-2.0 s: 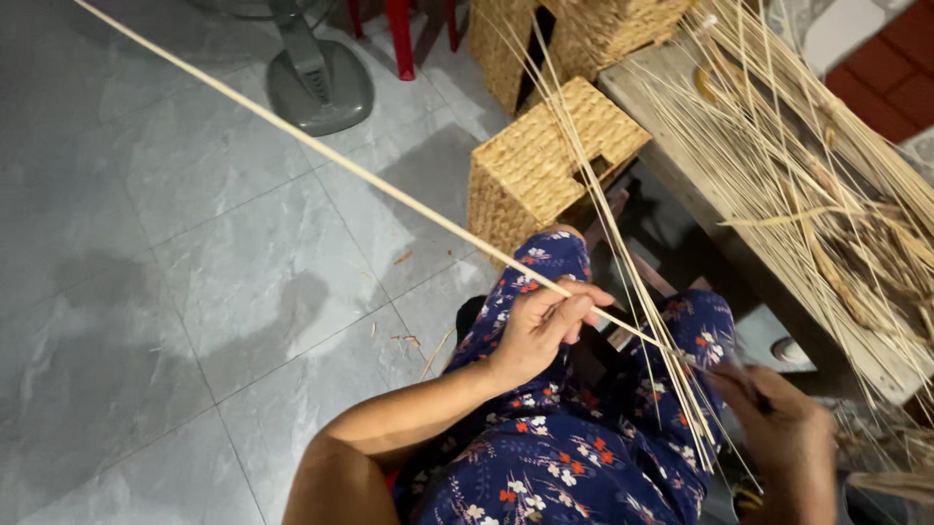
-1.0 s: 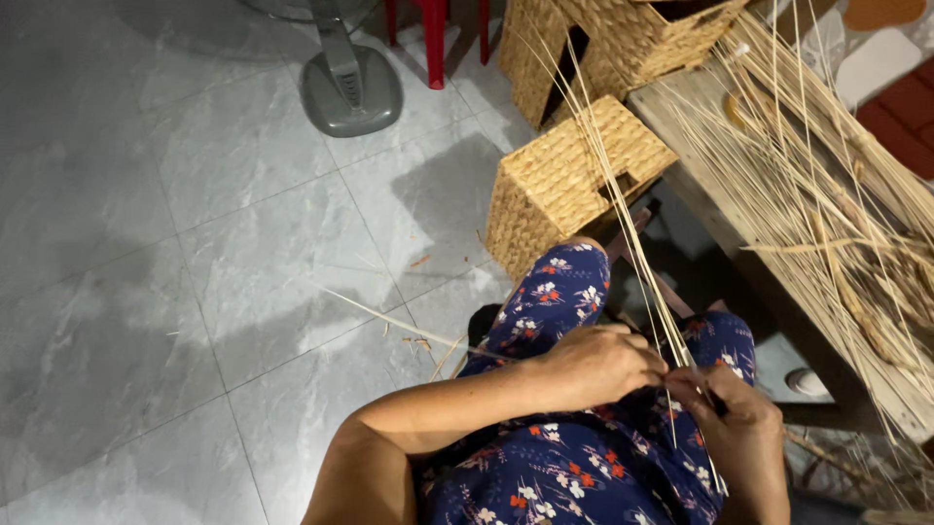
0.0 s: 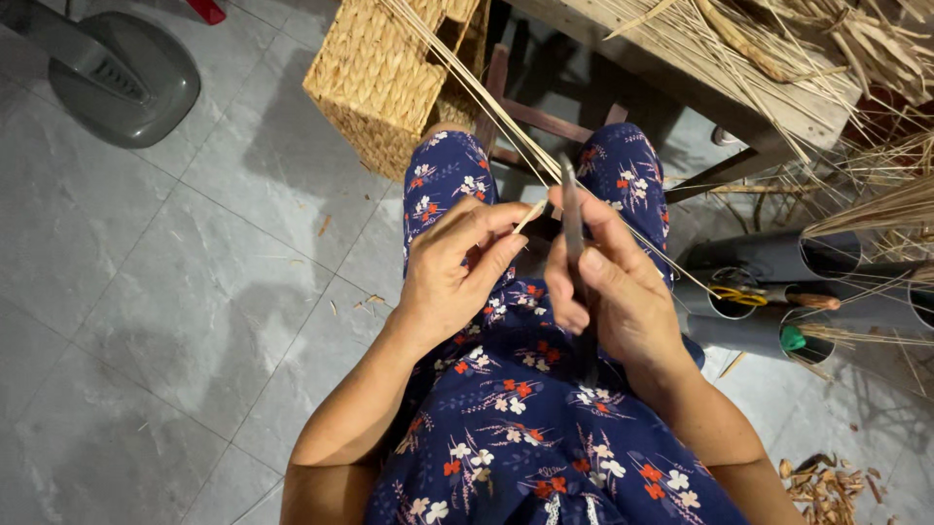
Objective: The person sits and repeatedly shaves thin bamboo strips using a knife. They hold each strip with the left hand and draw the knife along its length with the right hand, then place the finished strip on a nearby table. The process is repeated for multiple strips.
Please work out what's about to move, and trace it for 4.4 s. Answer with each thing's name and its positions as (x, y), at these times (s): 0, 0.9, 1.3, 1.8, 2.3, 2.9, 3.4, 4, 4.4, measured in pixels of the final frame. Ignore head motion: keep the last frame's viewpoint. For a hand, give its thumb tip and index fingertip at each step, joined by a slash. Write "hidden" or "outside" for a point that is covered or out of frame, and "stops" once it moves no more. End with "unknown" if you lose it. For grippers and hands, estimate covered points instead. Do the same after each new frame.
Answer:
black-handled knife: (576, 262) (569, 279) (570, 279) (562, 275) (572, 280) (571, 285) (569, 282) (568, 274) (563, 274)
right hand: (593, 250)/(557, 192) (591, 259)/(549, 204) (591, 257)/(552, 206) (580, 256)/(544, 208) (593, 263)/(555, 212) (592, 269)/(557, 215) (585, 269)/(557, 210) (588, 254)/(556, 207) (579, 246)/(547, 195)

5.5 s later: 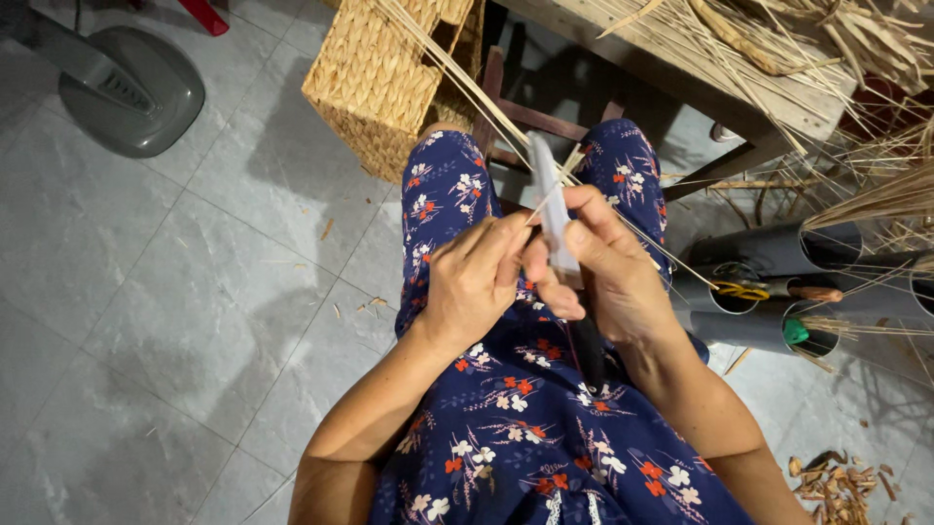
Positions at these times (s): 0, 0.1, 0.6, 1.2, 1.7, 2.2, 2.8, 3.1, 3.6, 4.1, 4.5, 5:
black-handled knife: (566, 265) (556, 271) (559, 265) (547, 271) (559, 260) (567, 259) (543, 273) (565, 253) (562, 255) (561, 255) (548, 259) (543, 263)
long thin bamboo strip: (540, 209) (540, 196) (547, 193) (550, 186) (548, 198) (551, 198) (542, 194) (549, 195) (548, 197) (548, 195) (540, 200) (547, 191)
left hand: (516, 236)/(525, 215) (517, 231)/(521, 214) (517, 235)/(526, 225) (517, 233)/(525, 226) (506, 247)/(523, 231) (504, 244)/(518, 238) (506, 238)/(515, 230) (500, 243)/(511, 236) (496, 242)/(508, 232) (493, 243)/(507, 234) (495, 240)/(502, 231) (500, 232)/(508, 226)
right hand: (574, 225)/(542, 213) (566, 228)/(536, 213) (568, 227)/(540, 213) (555, 229)/(530, 214) (563, 224)/(540, 214) (564, 218)/(541, 207) (543, 224)/(524, 224) (563, 213)/(544, 208) (557, 217)/(538, 211) (557, 216)/(538, 213) (543, 221)/(523, 218) (540, 218)/(516, 216)

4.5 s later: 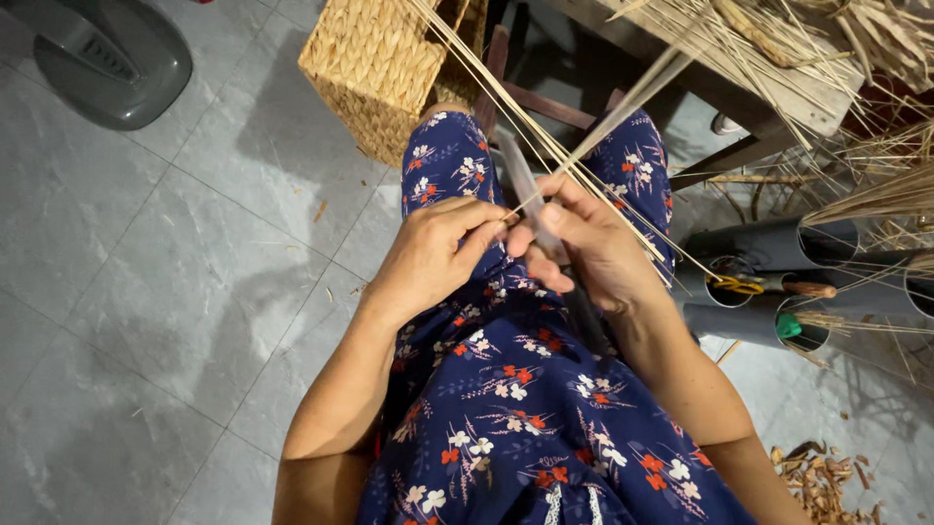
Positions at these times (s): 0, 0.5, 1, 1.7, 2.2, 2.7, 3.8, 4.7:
long thin bamboo strip: (547, 184) (555, 174) (555, 165) (547, 178) (560, 170) (552, 178) (553, 183) (547, 190)
left hand: (500, 223)/(507, 215) (505, 215)/(513, 210) (507, 207)/(517, 200) (504, 211)/(512, 204) (503, 211)/(518, 199) (504, 225)/(517, 207) (491, 239)/(506, 229) (494, 241)/(502, 239)
right hand: (550, 206)/(528, 202) (546, 203)/(520, 200) (547, 191)/(522, 197) (560, 187)/(535, 190) (562, 186)/(541, 190) (558, 199)/(537, 201) (565, 198)/(546, 200) (558, 203)/(543, 203)

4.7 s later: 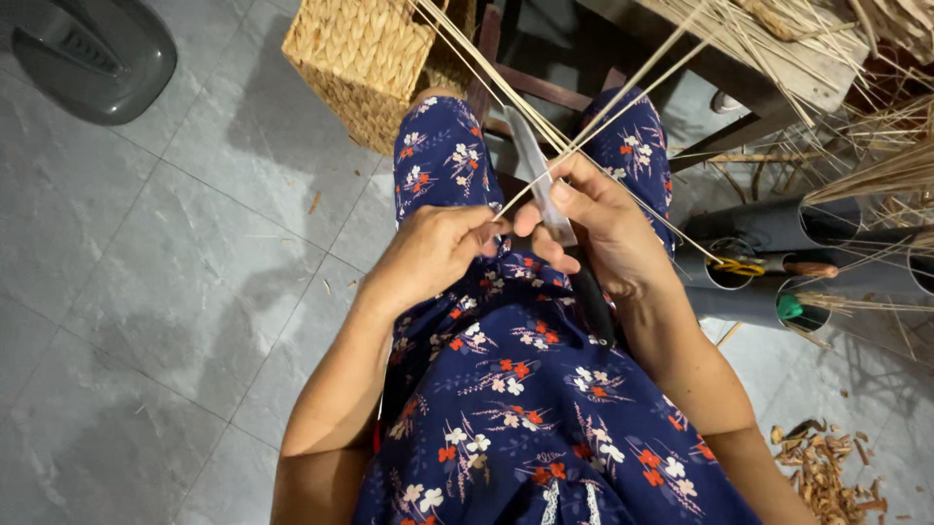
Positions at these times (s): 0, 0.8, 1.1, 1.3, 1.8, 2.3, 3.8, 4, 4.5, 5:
black-handled knife: (560, 230) (545, 243) (533, 244) (557, 234) (554, 234) (537, 249) (547, 239) (529, 245) (533, 246) (541, 241)
long thin bamboo strip: (544, 174) (538, 172) (536, 176) (538, 177) (540, 178) (534, 179) (527, 185) (526, 182) (521, 190) (524, 191)
right hand: (556, 187)/(540, 187) (538, 197)/(522, 197) (526, 200)/(511, 200) (549, 189)/(532, 190) (544, 195)/(529, 192) (529, 202)/(515, 200) (538, 194)/(524, 197) (523, 201)/(511, 207) (527, 202)/(516, 204) (532, 199)/(519, 203)

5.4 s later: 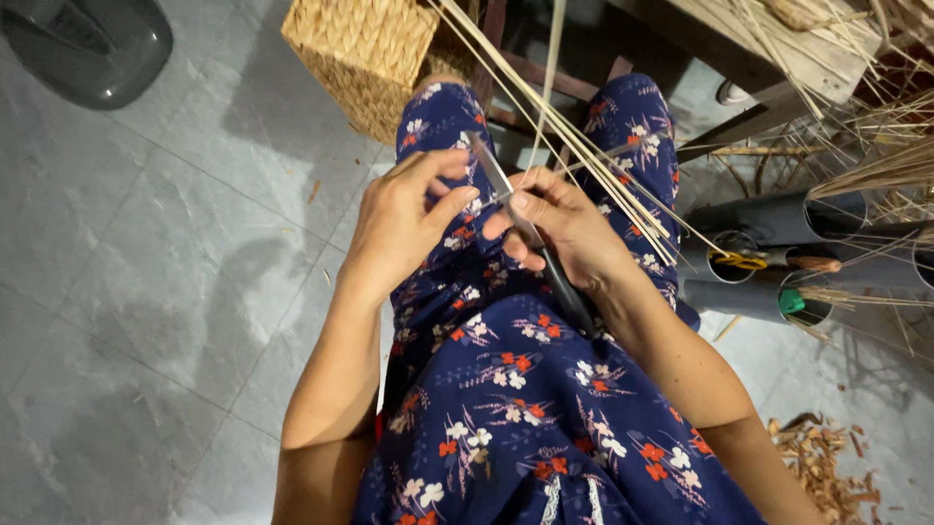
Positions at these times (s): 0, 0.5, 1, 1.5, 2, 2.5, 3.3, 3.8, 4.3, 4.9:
black-handled knife: (531, 235) (516, 254) (546, 243) (608, 179) (645, 151) (530, 195) (494, 217) (499, 223) (510, 224) (584, 166)
long thin bamboo strip: (525, 178) (557, 178) (449, 102) (523, 164) (570, 134) (569, 131) (515, 121) (509, 156) (531, 162) (546, 123)
left hand: (475, 198)/(470, 162) (519, 198)/(540, 181) (437, 190)/(464, 176) (382, 299)/(409, 288) (315, 338)/(324, 330) (326, 227)/(331, 201) (505, 149)/(521, 137) (507, 157)/(520, 138) (514, 178)/(524, 153) (500, 160)/(510, 144)
right hand: (518, 193)/(506, 195) (488, 211)/(481, 219) (513, 196)/(501, 184) (584, 153)/(546, 136) (620, 118)/(592, 124) (497, 195)/(480, 201) (477, 232)/(463, 239) (482, 236)/(489, 260) (493, 235)/(478, 240) (586, 177)/(583, 130)

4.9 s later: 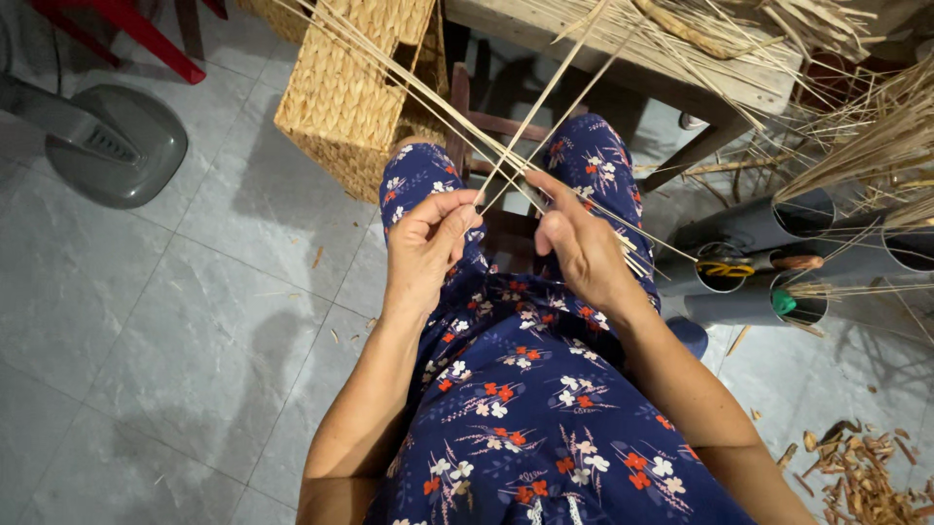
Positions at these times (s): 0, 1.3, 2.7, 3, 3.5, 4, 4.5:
black-handled knife: (543, 207) (566, 210) (640, 168) (749, 200) (834, 270) (871, 281) (619, 250)
long thin bamboo strip: (504, 175) (516, 178) (523, 189) (511, 171) (450, 165) (336, 143) (462, 204)
left hand: (469, 211)/(477, 196) (460, 217)/(461, 210) (432, 223)/(434, 211) (395, 219)/(398, 204) (336, 221)/(332, 207) (277, 212)/(272, 204) (442, 214)/(444, 207)
right hand: (544, 216)/(538, 176) (557, 229)/(555, 170) (636, 165)/(649, 113) (766, 148)/(798, 103) (928, 198)/outside (913, 233)/outside (602, 254)/(608, 184)

